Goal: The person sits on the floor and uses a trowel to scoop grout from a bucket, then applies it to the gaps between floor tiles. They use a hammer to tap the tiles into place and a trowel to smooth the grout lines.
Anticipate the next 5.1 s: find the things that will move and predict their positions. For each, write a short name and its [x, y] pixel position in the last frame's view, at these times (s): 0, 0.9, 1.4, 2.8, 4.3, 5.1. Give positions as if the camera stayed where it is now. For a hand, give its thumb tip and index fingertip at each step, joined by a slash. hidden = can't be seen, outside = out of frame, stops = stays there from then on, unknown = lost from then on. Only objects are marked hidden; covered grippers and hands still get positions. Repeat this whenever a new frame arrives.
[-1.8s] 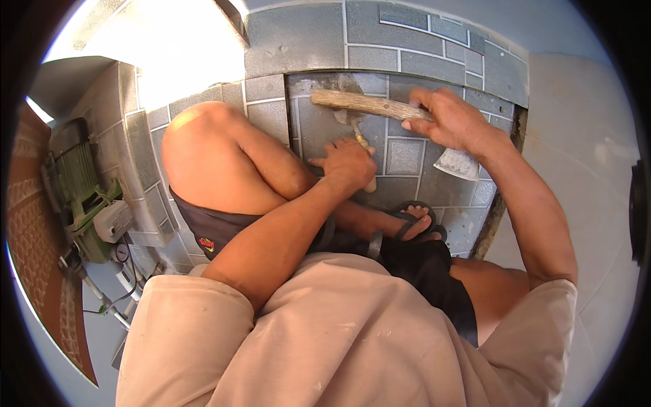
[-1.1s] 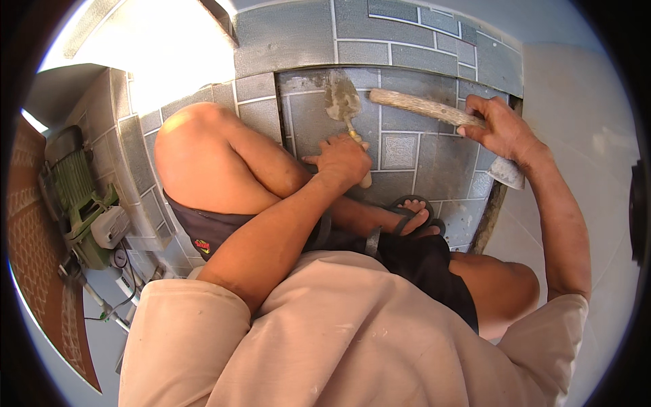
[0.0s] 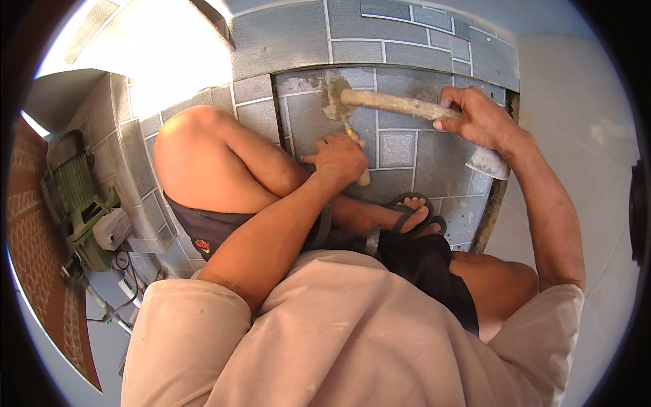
wooden-handled hatchet: [432, 111] [378, 92] [423, 99] [445, 137] [447, 151] [447, 151]
wooden-handled trowel: [349, 130] [352, 130] [352, 131] [348, 129] [325, 123] [322, 120]
left hand: [361, 144]/[338, 141] [363, 144]/[342, 142] [362, 146]/[342, 141] [362, 142]/[340, 140] [339, 129]/[324, 132] [334, 127]/[321, 131]
right hand: [440, 118]/[454, 108] [385, 106]/[400, 95] [434, 115]/[444, 105] [458, 153]/[463, 143] [432, 77]/[434, 67] [428, 75]/[426, 66]

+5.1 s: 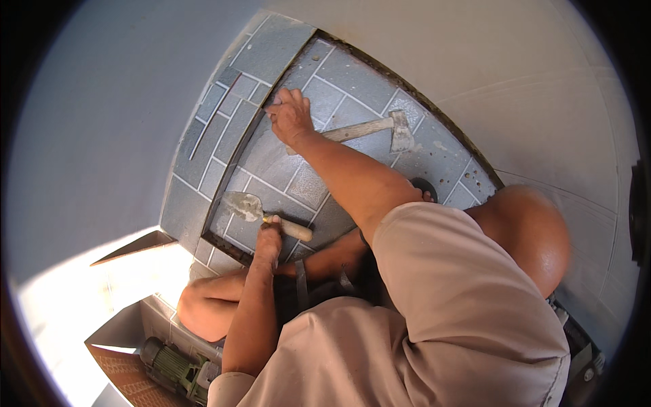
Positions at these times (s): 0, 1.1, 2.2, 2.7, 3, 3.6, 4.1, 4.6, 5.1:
right hand: [273, 115]/[265, 113] [260, 114]/[258, 112] [279, 113]/[268, 111] [283, 115]/[270, 112] [278, 125]/[266, 111] [265, 140]/[261, 127] [263, 148]/[259, 135] [270, 159]/[272, 158] [307, 127]/[309, 120]

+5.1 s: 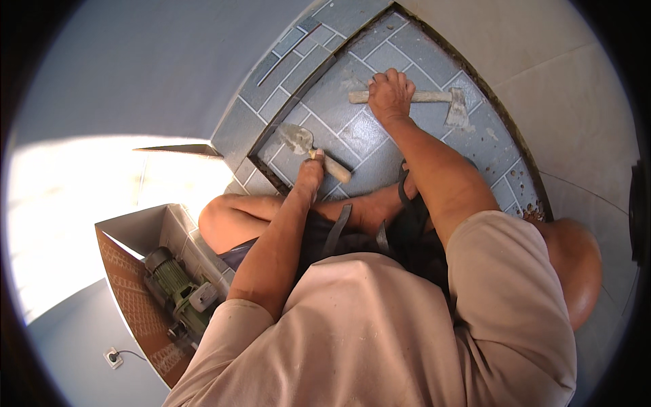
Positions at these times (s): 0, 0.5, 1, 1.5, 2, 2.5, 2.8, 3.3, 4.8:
wooden-handled hatchet: [419, 97] [418, 101] [426, 133] [428, 136] [377, 91] [366, 89] [363, 87] [369, 90] [362, 81]
left hand: [320, 148]/[320, 163] [301, 148]/[308, 166] [202, 177]/[209, 177] [250, 145]/[245, 140] [263, 125]/[252, 113] stops
right hand: [373, 83]/[376, 79] [405, 89]/[408, 90] [414, 88]/[419, 83] [432, 115]/[462, 119] [386, 70]/[393, 68] [373, 67]/[377, 67] [370, 67]/[378, 68] [372, 68]/[381, 69] [370, 58]/[381, 58]

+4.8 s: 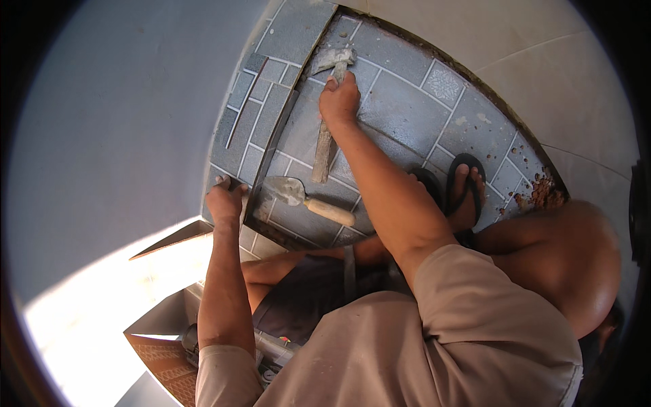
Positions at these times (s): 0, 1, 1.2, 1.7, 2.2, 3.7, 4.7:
wooden-handled hatchet: [333, 106] [341, 95] [335, 101] [342, 101] [352, 69] [355, 91] [430, 98]
right hand: [332, 77]/[344, 72] [339, 68]/[353, 61] [336, 76]/[348, 72] [338, 76]/[348, 73] [353, 44]/[362, 45] [344, 67]/[354, 65] [364, 79]/[361, 67]

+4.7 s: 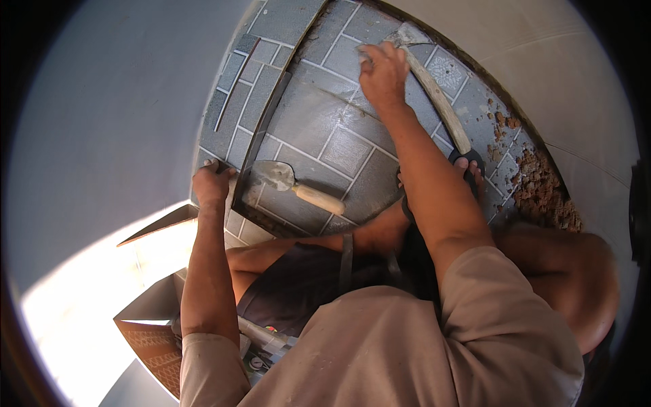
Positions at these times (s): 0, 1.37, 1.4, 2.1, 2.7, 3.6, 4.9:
wooden-handled hatchet: [431, 85] [431, 82] [429, 83] [373, 95] [359, 99] [351, 94] [338, 68]
right hand: [362, 61]/[359, 50] [406, 68]/[420, 56] [407, 67]/[418, 57] [348, 55]/[350, 64] [340, 61]/[342, 70] [346, 55]/[348, 65] [347, 31]/[348, 39]

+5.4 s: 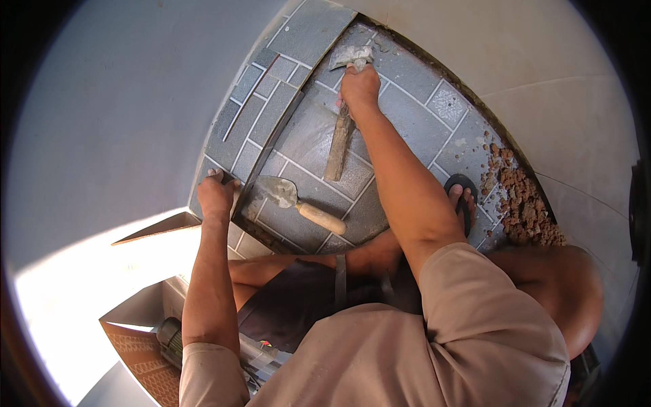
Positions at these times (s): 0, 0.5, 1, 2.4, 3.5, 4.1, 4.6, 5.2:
wooden-handled hatchet: [350, 102] [346, 103] [430, 109] [416, 104] stops
narrow gray cut tile strip: [236, 101] [236, 101] [236, 101] [236, 101] [236, 101] [243, 98] [238, 98] [272, 133]
left hand: [236, 183]/[222, 174] [236, 183]/[220, 172] [238, 183]/[222, 175] [236, 184]/[223, 177] [235, 179]/[224, 177] [238, 151]/[225, 139] [240, 141]/[225, 131] [249, 138]/[250, 131]
right hand: [348, 67]/[353, 74] [351, 67]/[351, 74] [426, 86]/[440, 87] [358, 46]/[362, 29] [368, 81]/[377, 82] [267, 71]/[287, 43] [252, 56]/[265, 30] [295, 82]/[306, 65]

